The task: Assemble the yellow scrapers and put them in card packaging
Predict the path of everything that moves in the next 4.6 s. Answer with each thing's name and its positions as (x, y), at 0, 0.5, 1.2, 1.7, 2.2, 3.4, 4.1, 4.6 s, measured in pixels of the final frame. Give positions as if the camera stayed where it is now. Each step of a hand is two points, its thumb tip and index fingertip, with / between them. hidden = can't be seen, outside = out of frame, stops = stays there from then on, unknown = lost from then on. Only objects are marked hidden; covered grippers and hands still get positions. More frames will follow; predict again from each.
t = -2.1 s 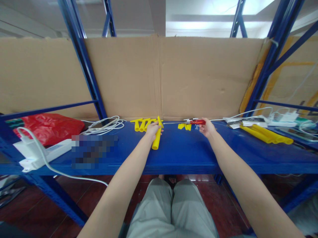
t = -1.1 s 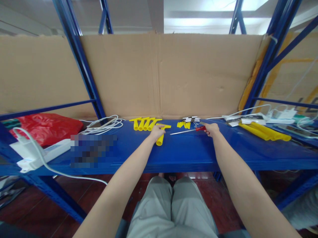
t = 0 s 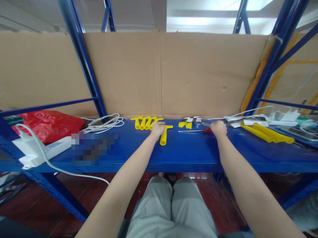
yellow scraper with fitted blade: (164, 134) (164, 135) (164, 136) (164, 136) (164, 135) (164, 130) (156, 123) (150, 120)
black and white packaging card: (193, 118) (193, 118) (193, 118) (191, 119) (195, 107) (194, 106) (176, 115) (174, 115)
left hand: (164, 128)/(166, 123) (162, 127)/(166, 123) (164, 129)/(166, 124) (164, 128)/(167, 123) (162, 126)/(165, 123) (167, 128)/(164, 129) (153, 120)/(157, 119) (150, 117)/(150, 116)
right hand: (212, 124)/(212, 125) (199, 117)/(202, 107) (191, 117)/(193, 118) (191, 120)/(194, 118) (200, 107)/(205, 107) (195, 114)/(197, 113) (184, 117)/(185, 116) (181, 118)/(183, 117)

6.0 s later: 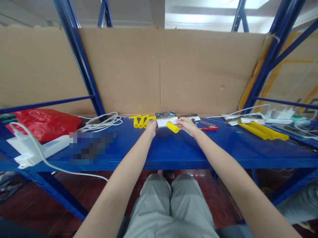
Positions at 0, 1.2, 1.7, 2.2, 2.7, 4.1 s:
yellow scraper with fitted blade: (170, 126) (173, 129) (174, 130) (175, 129) (171, 130) (170, 132)
black and white packaging card: (166, 119) (167, 118) (167, 119) (169, 119) (167, 118) (172, 115)
left hand: (160, 120)/(160, 118) (161, 120)/(160, 118) (158, 116)/(162, 117) (160, 114)/(164, 115) (170, 121)/(162, 115) (174, 126)/(163, 114)
right hand: (173, 120)/(177, 121) (175, 119)/(176, 120) (174, 119)/(175, 119) (176, 118)/(176, 119) (175, 119)/(176, 119) (179, 117)/(180, 118)

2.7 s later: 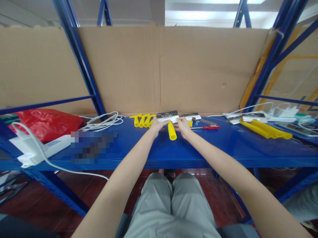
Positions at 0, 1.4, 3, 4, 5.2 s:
yellow scraper with fitted blade: (171, 129) (171, 131) (171, 131) (179, 133) hidden
left hand: (170, 120)/(162, 114) (174, 125)/(163, 113) (177, 127)/(168, 113) (178, 130)/(172, 112) (173, 130)/(174, 116)

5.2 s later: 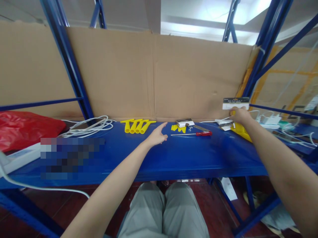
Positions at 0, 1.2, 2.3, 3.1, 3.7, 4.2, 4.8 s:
red-handled screwdriver: (195, 134) (195, 134) (195, 134) (194, 135) (203, 135) stops
yellow T-shaped scraper handle: (146, 126) (146, 126) (148, 127) (151, 132) (149, 134) (149, 137) (150, 137)
left hand: (166, 137)/(168, 122) (164, 137)/(169, 129) (149, 132)/(147, 129) (153, 133)/(157, 129) (153, 134)/(156, 128) (154, 137)/(159, 132) (155, 137)/(159, 133)

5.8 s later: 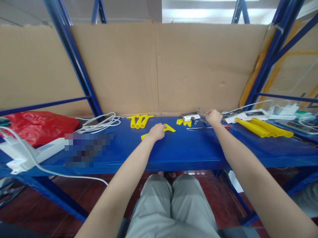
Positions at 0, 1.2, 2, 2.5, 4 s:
grey metal scraper blade: (203, 113) (175, 124) (174, 124) (175, 123) (177, 125)
left hand: (162, 131)/(167, 128) (165, 129)/(169, 123) (166, 130)/(173, 125) (167, 128)/(173, 123) (169, 130)/(176, 124)
right hand: (205, 114)/(206, 114) (176, 124)/(179, 126) (175, 125)/(178, 128) (174, 128)/(177, 128) (175, 122)/(178, 124)

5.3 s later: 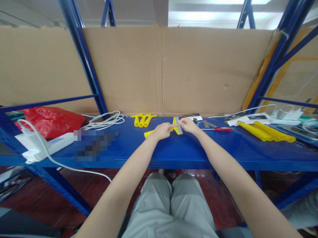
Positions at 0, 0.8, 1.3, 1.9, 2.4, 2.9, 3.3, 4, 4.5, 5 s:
grey metal scraper blade: (179, 126) (178, 125) (181, 128) (182, 127) (179, 129) (177, 132) stops
left hand: (171, 129)/(177, 124) (170, 129)/(176, 124) (173, 131)/(179, 127) (174, 129)/(180, 125) (173, 131)/(178, 128) (172, 133)/(176, 133) stops
right hand: (176, 120)/(180, 125) (174, 129)/(181, 131) (180, 123)/(180, 125) (178, 120)/(181, 124) (193, 119)/(190, 119) (192, 123)/(193, 123) (190, 126)/(192, 123) (194, 120)/(196, 120) (194, 113)/(191, 115) (181, 123)/(182, 125)

